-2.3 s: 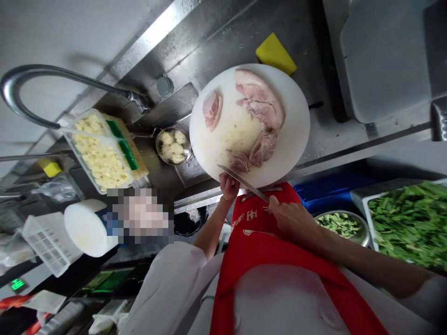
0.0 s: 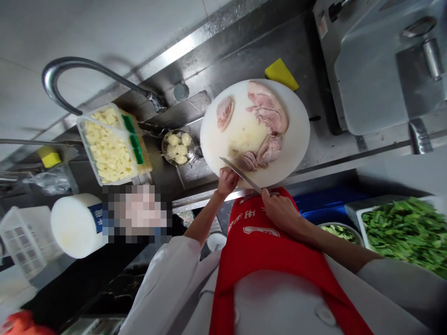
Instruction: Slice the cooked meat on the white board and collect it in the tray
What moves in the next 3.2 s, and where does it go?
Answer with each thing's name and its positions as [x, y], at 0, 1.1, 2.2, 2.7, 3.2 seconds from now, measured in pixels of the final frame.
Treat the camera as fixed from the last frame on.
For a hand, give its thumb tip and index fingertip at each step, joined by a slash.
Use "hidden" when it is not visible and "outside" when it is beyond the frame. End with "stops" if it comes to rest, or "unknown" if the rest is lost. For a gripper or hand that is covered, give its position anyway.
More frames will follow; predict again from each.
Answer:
steel cleaver: [241, 175] [242, 178] [290, 138] [304, 140] [304, 141]
left hand: [237, 176]/[238, 173] [235, 175]/[236, 170] [233, 175]/[232, 169] [247, 170]/[255, 159] [245, 169]/[245, 157]
right hand: [267, 198]/[263, 196] [269, 202]/[264, 200] [296, 174]/[298, 175] [306, 176]/[306, 174] [306, 177]/[306, 177]

